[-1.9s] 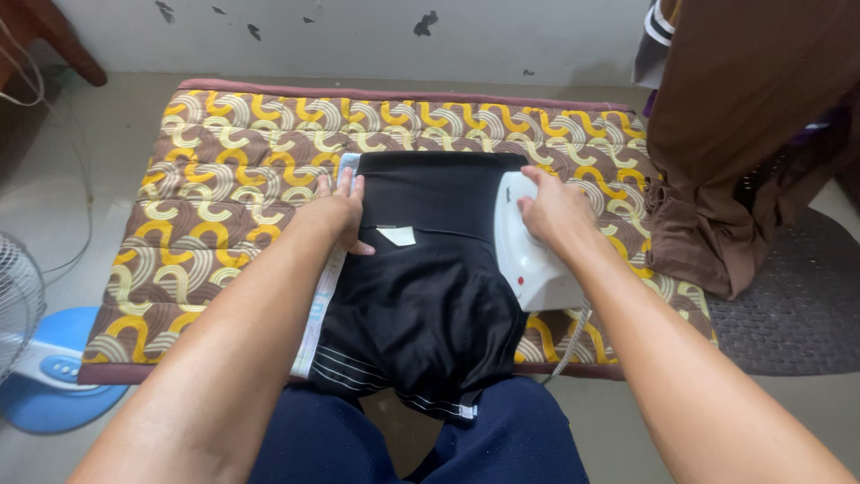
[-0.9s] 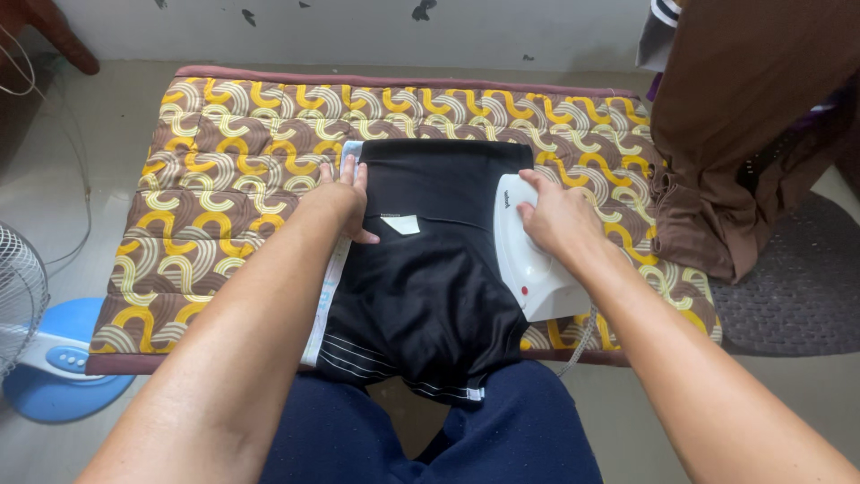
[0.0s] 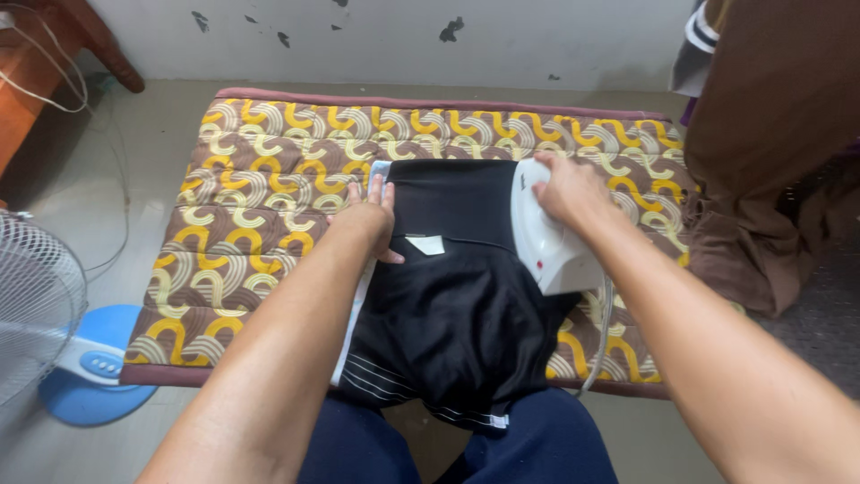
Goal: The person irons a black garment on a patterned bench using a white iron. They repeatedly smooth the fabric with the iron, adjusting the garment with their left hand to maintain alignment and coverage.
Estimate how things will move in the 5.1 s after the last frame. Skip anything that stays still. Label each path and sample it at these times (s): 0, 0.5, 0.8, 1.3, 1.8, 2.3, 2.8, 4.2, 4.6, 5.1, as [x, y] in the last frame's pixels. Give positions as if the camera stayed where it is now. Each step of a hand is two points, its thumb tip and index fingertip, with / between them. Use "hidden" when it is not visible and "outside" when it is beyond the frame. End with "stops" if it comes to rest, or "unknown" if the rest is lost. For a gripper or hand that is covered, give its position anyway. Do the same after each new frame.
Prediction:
white clothes iron: [552, 231] [551, 259] [544, 218] [541, 268] [512, 213] [515, 260] [485, 215] [460, 236] [446, 253] [426, 217]
left hand: [401, 268]/[389, 182] [402, 268]/[387, 183] [404, 266]/[389, 181] [401, 268]/[385, 183] [400, 269]/[386, 183] [401, 270]/[386, 184] [405, 270]/[388, 184] [400, 273]/[383, 188] [373, 244]/[362, 187] [365, 256]/[367, 188]
right hand: [533, 189]/[535, 153] [534, 215]/[537, 179] [528, 177]/[532, 142] [521, 222]/[522, 185] [494, 171]/[497, 138] [491, 217]/[492, 178] [460, 174]/[462, 141] [436, 193]/[439, 159] [423, 211]/[423, 176] [403, 173]/[404, 141]

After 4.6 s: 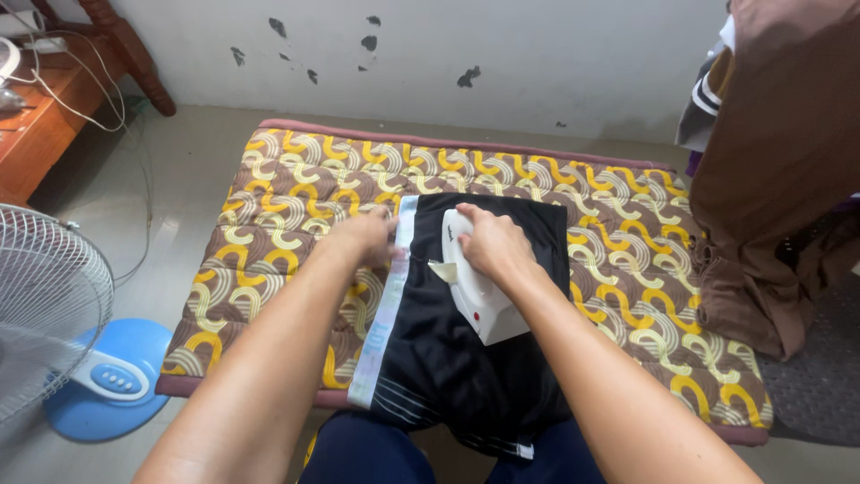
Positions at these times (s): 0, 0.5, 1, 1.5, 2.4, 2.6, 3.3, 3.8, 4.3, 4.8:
white clothes iron: [481, 278] [461, 243] [456, 282] [442, 247] [578, 292] [568, 261] [620, 273] [594, 327] [590, 350] [499, 332]
black shorts with pale waistband: [464, 323] [464, 323] [464, 323] [464, 323] [464, 323] [464, 323] [482, 305] [499, 291] [484, 290] [485, 292]
left hand: [407, 266]/[399, 211] [399, 277]/[405, 212] [394, 278]/[402, 214] [385, 278]/[396, 214] [389, 270]/[402, 208] [392, 269]/[404, 206] [536, 321]/[549, 284] [506, 282]/[498, 235] [435, 317]/[420, 250] [414, 362]/[409, 262]
right hand: [462, 237]/[463, 205] [442, 201]/[444, 172] [436, 242]/[439, 209] [426, 207]/[431, 177] [562, 252]/[570, 217] [554, 223]/[562, 192] [606, 233]/[604, 197] [574, 285]/[567, 243] [558, 302]/[554, 258] [475, 287]/[475, 248]

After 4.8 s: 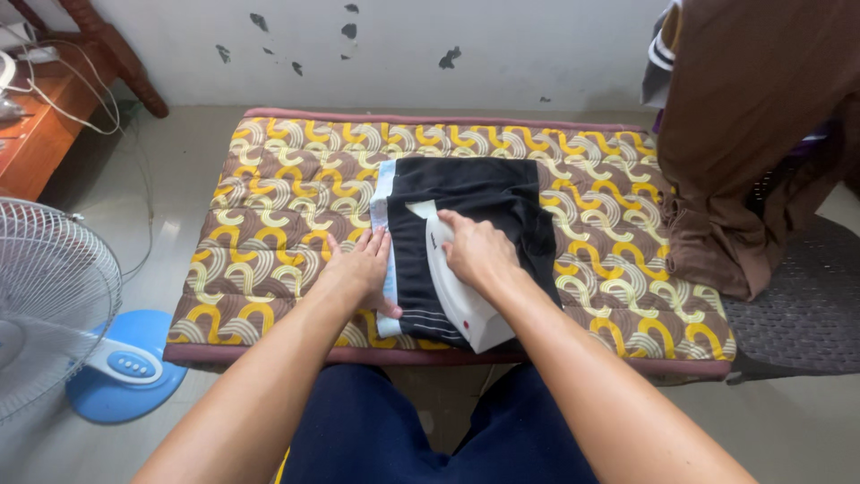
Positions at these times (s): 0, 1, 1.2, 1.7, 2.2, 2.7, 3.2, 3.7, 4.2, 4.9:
white clothes iron: [469, 284] [499, 253] [511, 280] [546, 262] [539, 249] [544, 291] [533, 248] [548, 294] [538, 246] [539, 270]
right hand: [443, 245]/[442, 210] [474, 216]/[476, 183] [489, 242]/[487, 206] [528, 223]/[532, 190] [520, 210]/[523, 179] [520, 254]/[520, 217] [515, 210]/[516, 179] [526, 257]/[525, 222] [520, 209]/[524, 177] [519, 234]/[520, 200]

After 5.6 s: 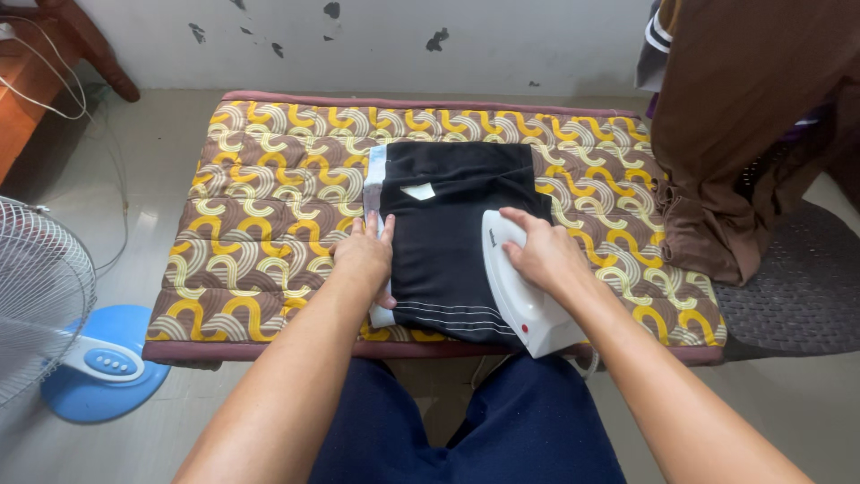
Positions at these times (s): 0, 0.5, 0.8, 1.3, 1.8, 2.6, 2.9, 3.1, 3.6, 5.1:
white clothes iron: [529, 284] [493, 249] [484, 263] [466, 281] [447, 268] [416, 257] [412, 298] [421, 308] [555, 301] [494, 275]
left hand: [388, 312]/[389, 213] [388, 312]/[387, 212] [383, 313]/[385, 214] [380, 315]/[382, 214] [376, 312]/[376, 212] [374, 320]/[367, 223] stops
right hand: [505, 246]/[505, 209] [469, 210]/[470, 176] [460, 224]/[459, 188] [440, 241]/[441, 205] [419, 226]/[417, 189] [390, 214]/[391, 180] [385, 261]/[384, 222] [396, 273]/[391, 231] [533, 262]/[541, 223] [470, 241]/[470, 202]

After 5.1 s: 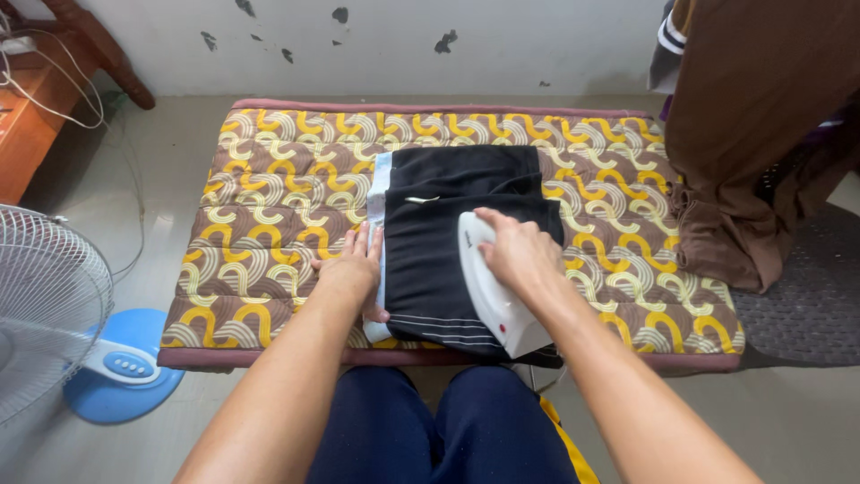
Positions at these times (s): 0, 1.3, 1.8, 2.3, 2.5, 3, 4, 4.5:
white clothes iron: [503, 285] [595, 303] [571, 328] [561, 244] [565, 254] [580, 328] [573, 297] [543, 276]
right hand: [478, 250]/[478, 210] [575, 264]/[577, 226] [551, 281]/[555, 239] [547, 206]/[556, 174] [548, 216]/[553, 182] [548, 281]/[552, 241] [547, 256]/[549, 218] [522, 238]/[526, 200]

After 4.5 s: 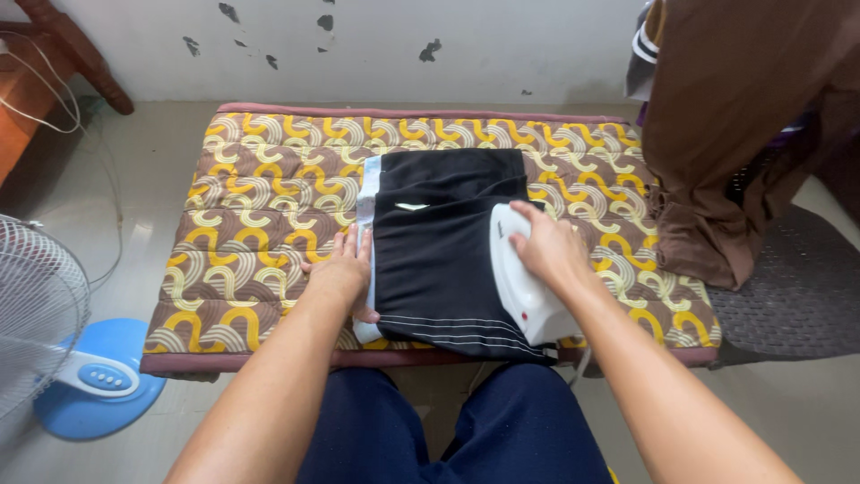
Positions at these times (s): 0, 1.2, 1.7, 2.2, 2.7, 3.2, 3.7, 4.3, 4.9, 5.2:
white clothes iron: [531, 276] [417, 338] [553, 297] [606, 236] [595, 228] [608, 243] stops
black shorts with pale waistband: [450, 253] [450, 253] [450, 253] [450, 253] [450, 253] [460, 250] [491, 203] [425, 258] [415, 254] [419, 239]
left hand: [376, 328]/[366, 228] [374, 349]/[367, 274] [376, 352]/[372, 276] [379, 354]/[376, 283] [375, 351]/[402, 291] [378, 320]/[382, 306] [365, 177]/[364, 160] [349, 169]/[326, 143] [380, 242]/[370, 201] [505, 296]/[506, 254]
right hand: [510, 239]/[514, 202] [398, 287]/[394, 245] [534, 256]/[536, 221] [605, 207]/[648, 174] [596, 220]/[623, 171] [511, 357]/[509, 300] [626, 168]/[618, 157] [496, 145]/[513, 132] [566, 216]/[592, 183] [604, 230]/[623, 212]

